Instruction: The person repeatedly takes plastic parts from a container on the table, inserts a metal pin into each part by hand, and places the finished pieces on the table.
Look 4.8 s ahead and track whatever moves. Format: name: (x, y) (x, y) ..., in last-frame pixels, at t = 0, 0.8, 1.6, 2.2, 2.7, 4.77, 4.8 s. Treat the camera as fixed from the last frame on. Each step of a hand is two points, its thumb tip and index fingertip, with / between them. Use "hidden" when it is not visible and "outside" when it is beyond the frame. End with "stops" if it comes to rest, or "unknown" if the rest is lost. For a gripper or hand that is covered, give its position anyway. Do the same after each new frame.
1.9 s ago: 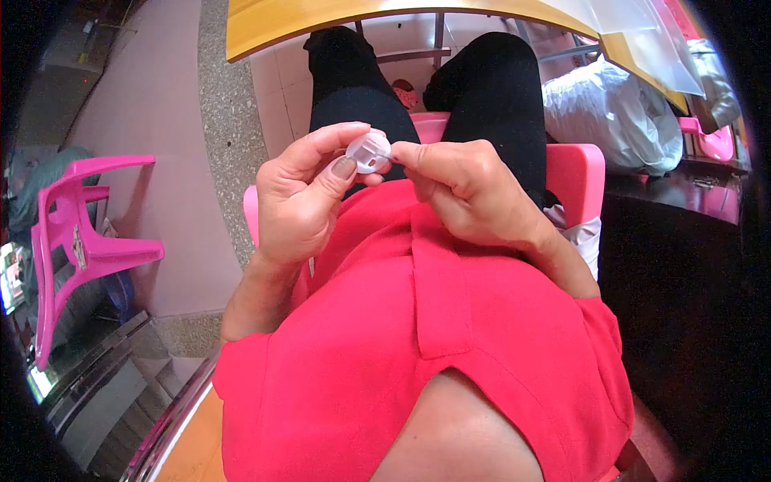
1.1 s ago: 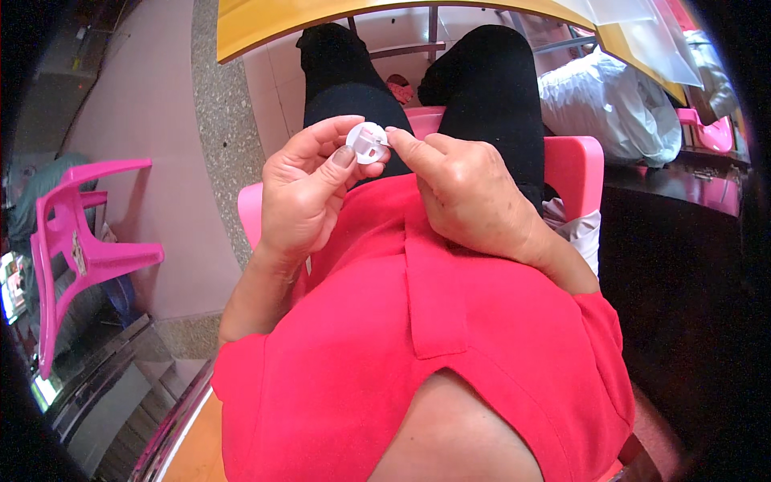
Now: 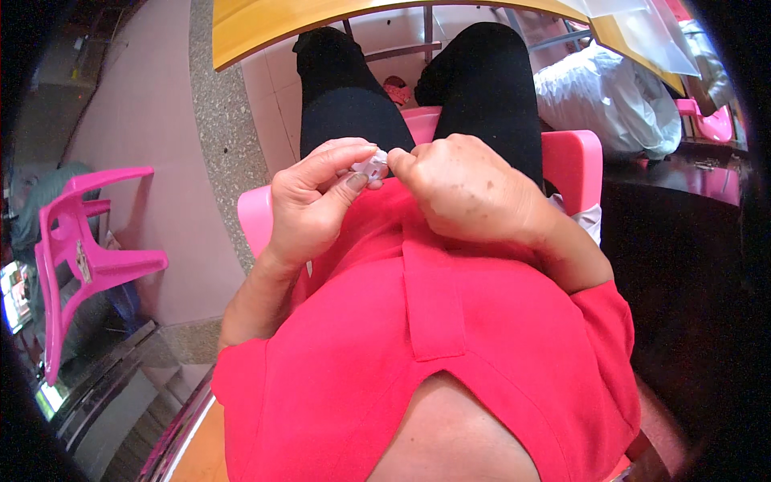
thin metal pin tool: (384, 163) (376, 149) (372, 146) (373, 144) (370, 151) (378, 167) (378, 167)
round white plastic part: (371, 166) (363, 151) (354, 142) (358, 141) (358, 144) (372, 163) (372, 162)
left hand: (365, 176)/(374, 152) (348, 159)/(356, 131) (339, 152)/(342, 117) (351, 158)/(348, 119) (352, 160)/(351, 124) (358, 158)/(370, 144) (358, 157)/(370, 143)
right hand: (424, 184)/(408, 162) (411, 175)/(405, 153) (406, 170)/(391, 158) (398, 171)/(400, 169) (395, 181)/(393, 166) (415, 181)/(407, 154) (414, 181)/(407, 155)

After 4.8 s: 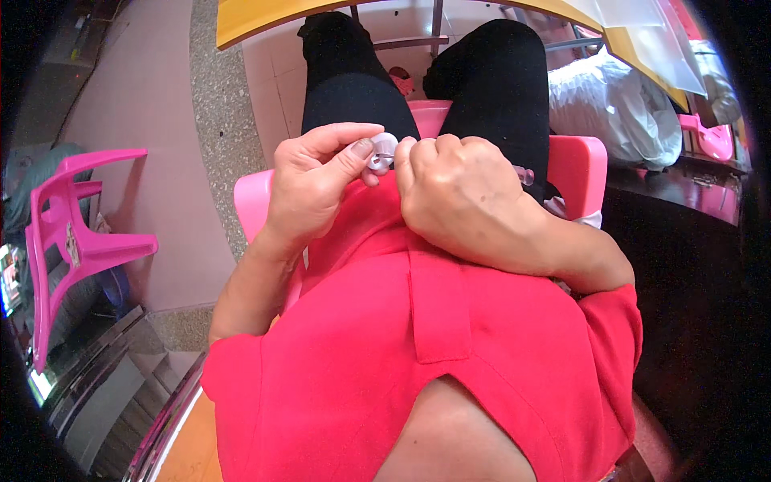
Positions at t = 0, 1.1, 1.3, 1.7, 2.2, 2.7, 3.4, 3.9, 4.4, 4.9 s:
thin metal pin tool: (389, 158) (391, 161) (389, 167) (390, 154) hidden hidden (407, 123) (424, 118) (417, 112) (411, 115)
round white plastic part: (383, 153) (353, 142) (358, 145) (370, 143) (380, 151) (380, 150) (361, 126) outside hidden hidden
left hand: (368, 146)/(382, 133) (319, 130)/(347, 119) (328, 136)/(351, 121) (351, 142)/(359, 123) (371, 147)/(380, 142) (368, 145)/(377, 138) (333, 117)/(350, 106) outside outside outside
right hand: (426, 175)/(420, 148) (430, 184)/(427, 166) (433, 181)/(417, 160) (437, 179)/(430, 163) (424, 171)/(415, 160) (431, 164)/(418, 160) (443, 140)/(440, 136) (452, 139)/(452, 139) (445, 135)/(449, 137) (440, 135)/(442, 138)

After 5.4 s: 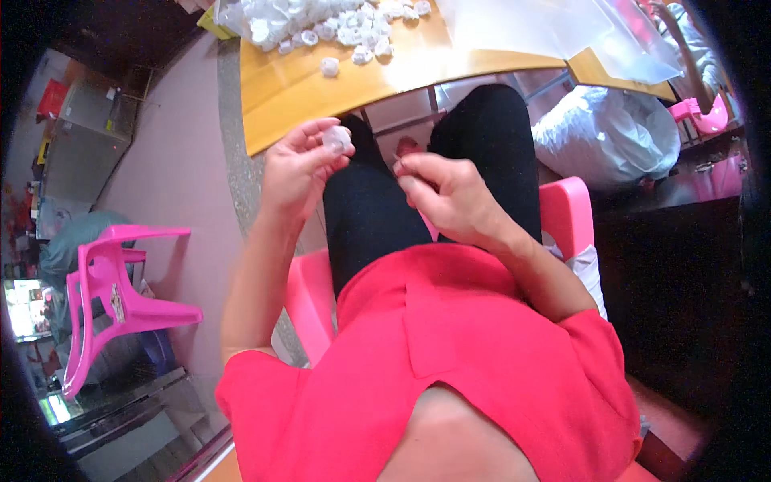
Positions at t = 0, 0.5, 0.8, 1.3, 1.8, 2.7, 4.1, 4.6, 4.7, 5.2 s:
thin metal pin tool: (398, 159) (390, 190) (382, 202) (381, 241) (376, 240) (374, 227) stops
round white plastic part: (337, 140) (379, 221) (379, 237) (358, 235) (357, 235) (361, 229) (370, 234) (366, 236) (366, 233) (363, 229)
left hand: (335, 142)/(337, 123) (362, 223)/(369, 197) (366, 248)/(370, 222) (349, 242)/(353, 221) (349, 243)/(352, 219) (356, 237)/(355, 212) (369, 245)/(369, 221) (359, 244)/(359, 216) stops
right hand: (406, 183)/(400, 174) (392, 218)/(381, 207) (389, 229)/(381, 216) (404, 249)/(377, 221) (396, 253)/(381, 239) (403, 247)/(383, 219) (416, 250)/(405, 236) (409, 249)/(400, 236) (408, 245)/(400, 235) (396, 242)/(389, 236)

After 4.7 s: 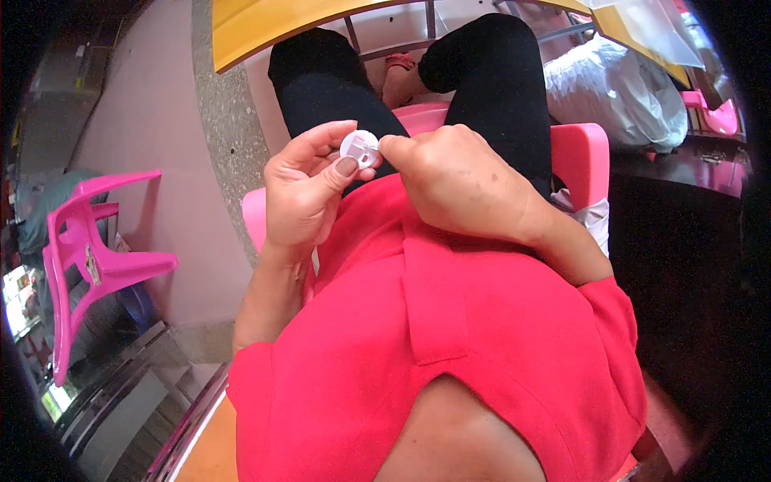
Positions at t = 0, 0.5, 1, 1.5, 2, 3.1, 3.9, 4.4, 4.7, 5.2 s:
thin metal pin tool: (373, 147) (372, 147) (368, 147) (367, 154) hidden (376, 160) (383, 168) (401, 125) (408, 126) (408, 121)
round white plastic part: (359, 149) (355, 144) (355, 145) (354, 147) (373, 154) (367, 154) (377, 164) (355, 139) (322, 45) hidden
left hand: (350, 163)/(351, 126) (356, 162)/(348, 124) (357, 162)/(348, 127) (362, 165)/(351, 134) (376, 168)/(378, 141) (353, 150)/(367, 135) (366, 157)/(378, 147) (332, 134)/(349, 120) (304, 34)/(322, 38) outside
right hand: (411, 170)/(402, 157) (397, 164)/(387, 157) (393, 177)/(393, 164) (397, 176)/(390, 158) (410, 184)/(408, 165) (410, 184)/(408, 166) (413, 183)/(415, 172) (430, 141)/(432, 140) (438, 144)/(442, 144) (438, 141)/(444, 141)

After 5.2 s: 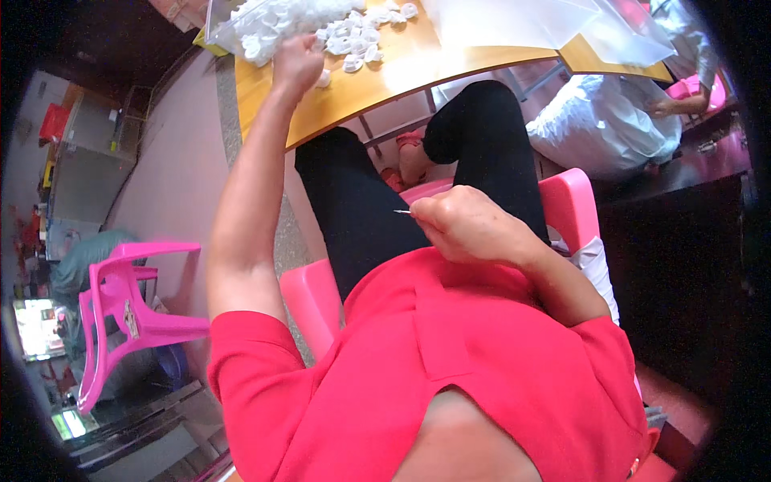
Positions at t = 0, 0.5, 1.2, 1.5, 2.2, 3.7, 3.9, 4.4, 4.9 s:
thin metal pin tool: (404, 212) (410, 168) (401, 193) (383, 213) (381, 248) (382, 231) (382, 232) (384, 238) (389, 237)
round white plastic part: (323, 78) (361, 136) (393, 221) (386, 246) (364, 245) (369, 236) (370, 236) (374, 241) (375, 240)
left hand: (316, 50)/(315, 38) (353, 120)/(359, 123) (377, 217)/(387, 206) (379, 251)/(382, 228) (357, 252)/(361, 227) (361, 243)/(363, 218) (362, 243)/(365, 220) (372, 248)/(373, 228) (363, 247)/(370, 223)
right hand: (429, 225)/(434, 224) (420, 190)/(416, 180) (410, 216)/(401, 211) (400, 235)/(389, 225) (408, 263)/(388, 244) (415, 247)/(394, 224) (416, 247)/(395, 225) (412, 253)/(398, 239) (419, 258)/(410, 241)

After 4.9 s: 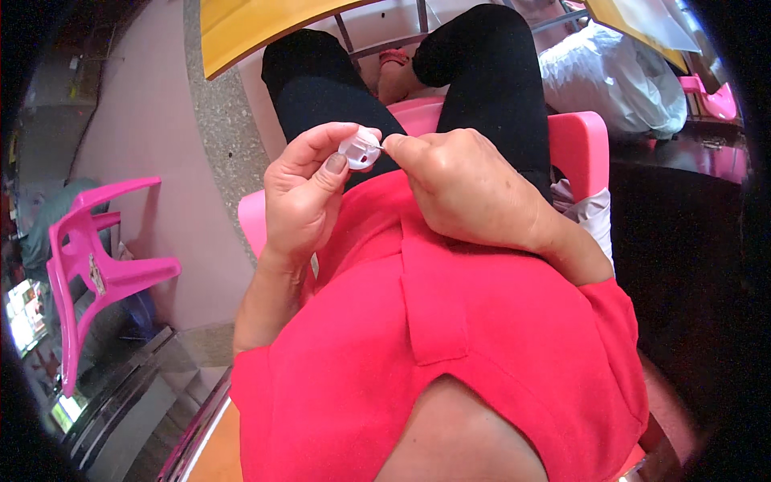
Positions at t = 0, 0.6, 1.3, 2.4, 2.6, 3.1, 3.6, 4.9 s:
thin metal pin tool: (377, 147) (378, 145) (372, 142) (368, 148) (371, 151) (385, 162) (382, 159) hidden
round white plastic part: (360, 148) (361, 143) (352, 137) (355, 143) (359, 146) (377, 156) (363, 155) (369, 153)
left hand: (342, 157)/(353, 126) (346, 152)/(353, 126) (345, 151)/(342, 125) (353, 158)/(346, 135) (360, 161)/(354, 140) (373, 169)/(375, 149) (337, 150)/(355, 131) (352, 147)/(367, 138)
right hand: (417, 176)/(405, 154) (409, 170)/(398, 161) (388, 157)/(378, 160) (391, 176)/(387, 163) (405, 175)/(399, 162) (415, 179)/(409, 160) (418, 171)/(405, 153) (426, 157)/(418, 153)

